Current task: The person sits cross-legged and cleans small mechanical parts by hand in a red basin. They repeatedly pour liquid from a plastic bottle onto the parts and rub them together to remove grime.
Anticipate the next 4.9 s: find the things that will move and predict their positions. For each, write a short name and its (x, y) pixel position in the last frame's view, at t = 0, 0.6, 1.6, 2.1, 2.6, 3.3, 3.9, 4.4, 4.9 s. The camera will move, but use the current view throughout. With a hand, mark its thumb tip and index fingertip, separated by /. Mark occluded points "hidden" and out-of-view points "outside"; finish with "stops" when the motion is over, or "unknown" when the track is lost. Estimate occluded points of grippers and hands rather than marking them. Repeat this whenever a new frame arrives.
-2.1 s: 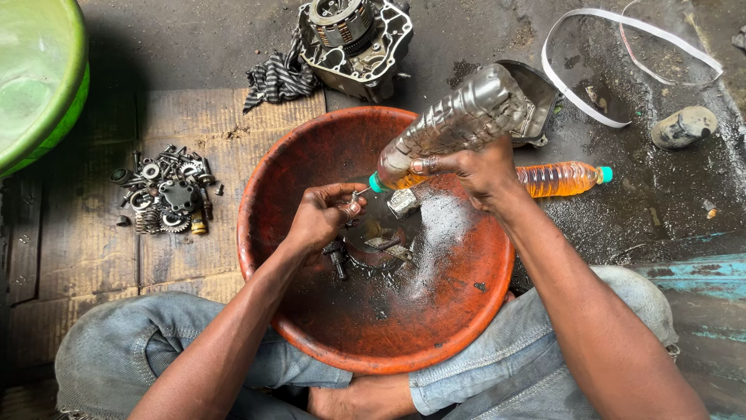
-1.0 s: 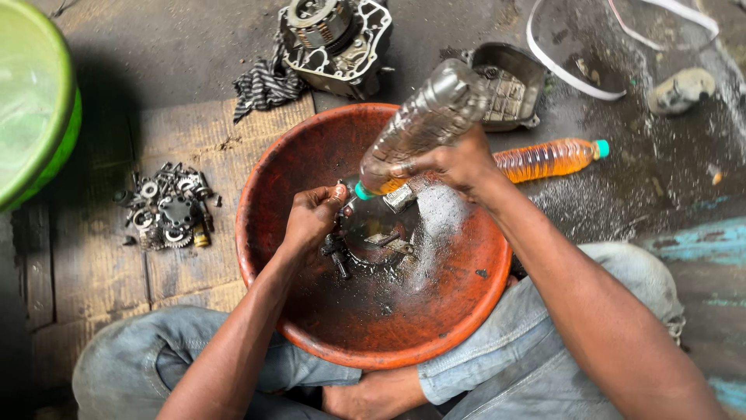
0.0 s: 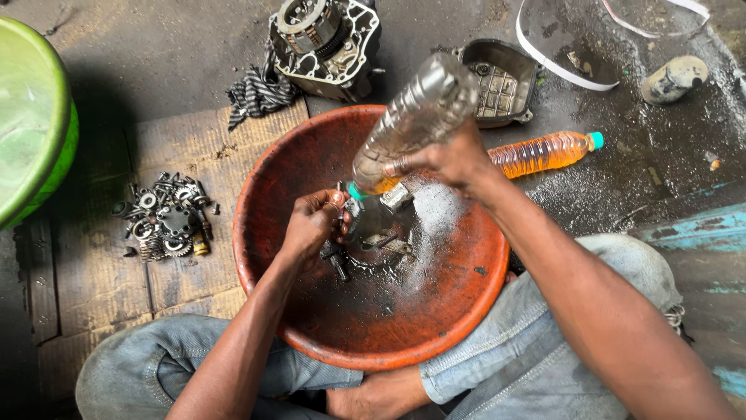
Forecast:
clear plastic bottle with teal cap, nearly empty: (414, 125) (421, 114) (428, 100) (415, 74) (413, 80) stops
small silver metal pin: (344, 201) (333, 196) (338, 192) (321, 194) (328, 196) hidden hidden hidden hidden
dark metal camshaft: (335, 259) (335, 259) (335, 259) (335, 259) (335, 259) (335, 259) (335, 259) (335, 259) (330, 243)
left hand: (343, 192)/(350, 203) (327, 189)/(344, 187) (346, 201)/(347, 191) (325, 213)/(319, 196) (332, 212)/(324, 185) (339, 227)/(346, 196) (152, 201)/(158, 181) (332, 233)/(325, 216) (328, 223)/(334, 211)
right hand: (388, 154)/(401, 110) (392, 150)/(400, 113) (434, 92)/(423, 98) (445, 68)/(421, 81) (407, 160)/(404, 164) (393, 211)/(390, 195) (402, 211)/(402, 195) (393, 220)/(387, 197) (407, 227)/(395, 191)

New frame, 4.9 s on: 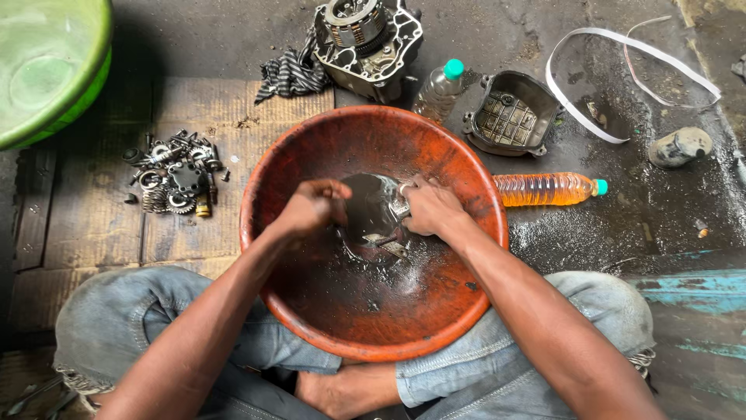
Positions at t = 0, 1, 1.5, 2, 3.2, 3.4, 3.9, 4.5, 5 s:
dark metal camshaft: (334, 227) (329, 192) (325, 198) (329, 195) (336, 181) (341, 180) (335, 188) (330, 189) (328, 193)
small grey scrubbing pad: (399, 208) (364, 179) (338, 193) (339, 190) hidden hidden hidden (399, 201) (375, 182)
left hand: (334, 206)/(342, 197) (318, 167)/(341, 170) (306, 159)/(341, 177) (309, 161)/(335, 174) (322, 164)/(323, 168) (325, 167)/(325, 172) (326, 168)/(328, 165) (316, 161)/(326, 176) (324, 178)/(335, 175)
right hand: (406, 225)/(402, 190) (375, 187)/(368, 182) (335, 210)/(332, 200) (334, 208)/(335, 197) (351, 207)/(350, 189) (351, 195)/(352, 181) (343, 210)/(345, 195) (402, 221)/(399, 211) (377, 192)/(376, 179)

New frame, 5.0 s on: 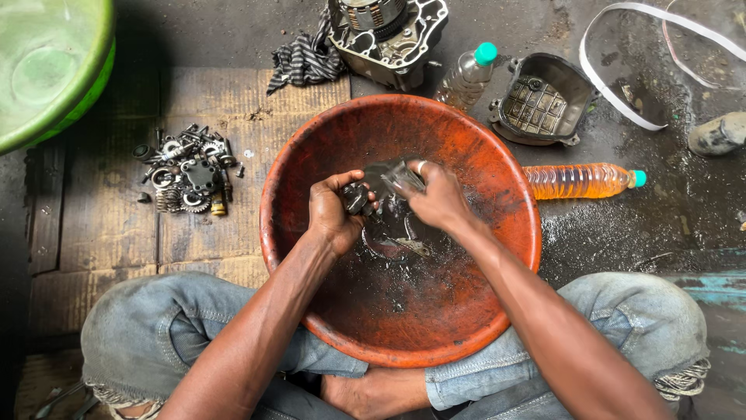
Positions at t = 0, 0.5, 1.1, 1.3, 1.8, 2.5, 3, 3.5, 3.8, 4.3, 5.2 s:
dark metal camshaft: (356, 197) (356, 202) (361, 209) (364, 208) (359, 204) (374, 213) (372, 216) (374, 217) (373, 221) (368, 218) (351, 215)
small grey scrubbing pad: (402, 180) (370, 192) (379, 182) (417, 175) (364, 190) (380, 194) (392, 198) (407, 174) (393, 202) (411, 177) (369, 207)
left hand: (348, 177)/(360, 173) (353, 180)/(367, 173) (359, 182)/(368, 181) (357, 176)/(364, 177) (346, 178)/(357, 184) (365, 195)/(382, 195) (366, 204)/(385, 204) (366, 195)/(383, 196) (367, 197)/(381, 200) (372, 192)/(376, 200) (353, 188)/(365, 191)
right hand: (405, 191)/(402, 176) (372, 199)/(384, 176) (387, 193)/(401, 171) (421, 183)/(433, 161) (367, 200)/(378, 177) (385, 203)/(380, 182) (385, 210)/(379, 189) (394, 190)/(401, 169) (388, 220)/(380, 193) (394, 192)/(396, 174) (366, 212)/(369, 199)

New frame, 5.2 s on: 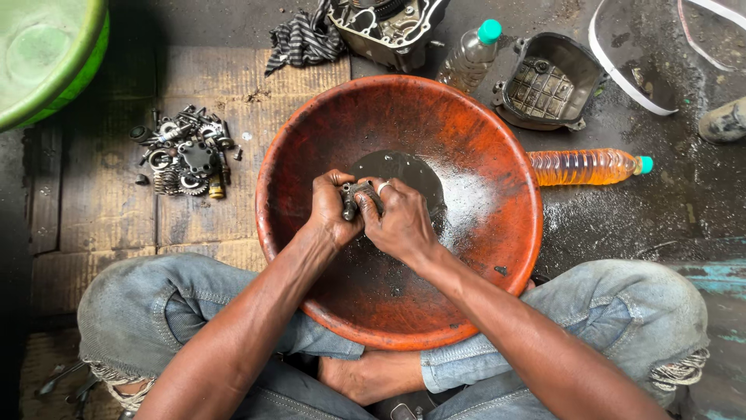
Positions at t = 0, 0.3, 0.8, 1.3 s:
small grey scrubbing pad: (366, 194) (376, 183) (379, 179) (387, 180)
right hand: (363, 199)/(366, 185) (372, 185)/(373, 175) (371, 187)/(385, 178) (363, 193)/(373, 179)

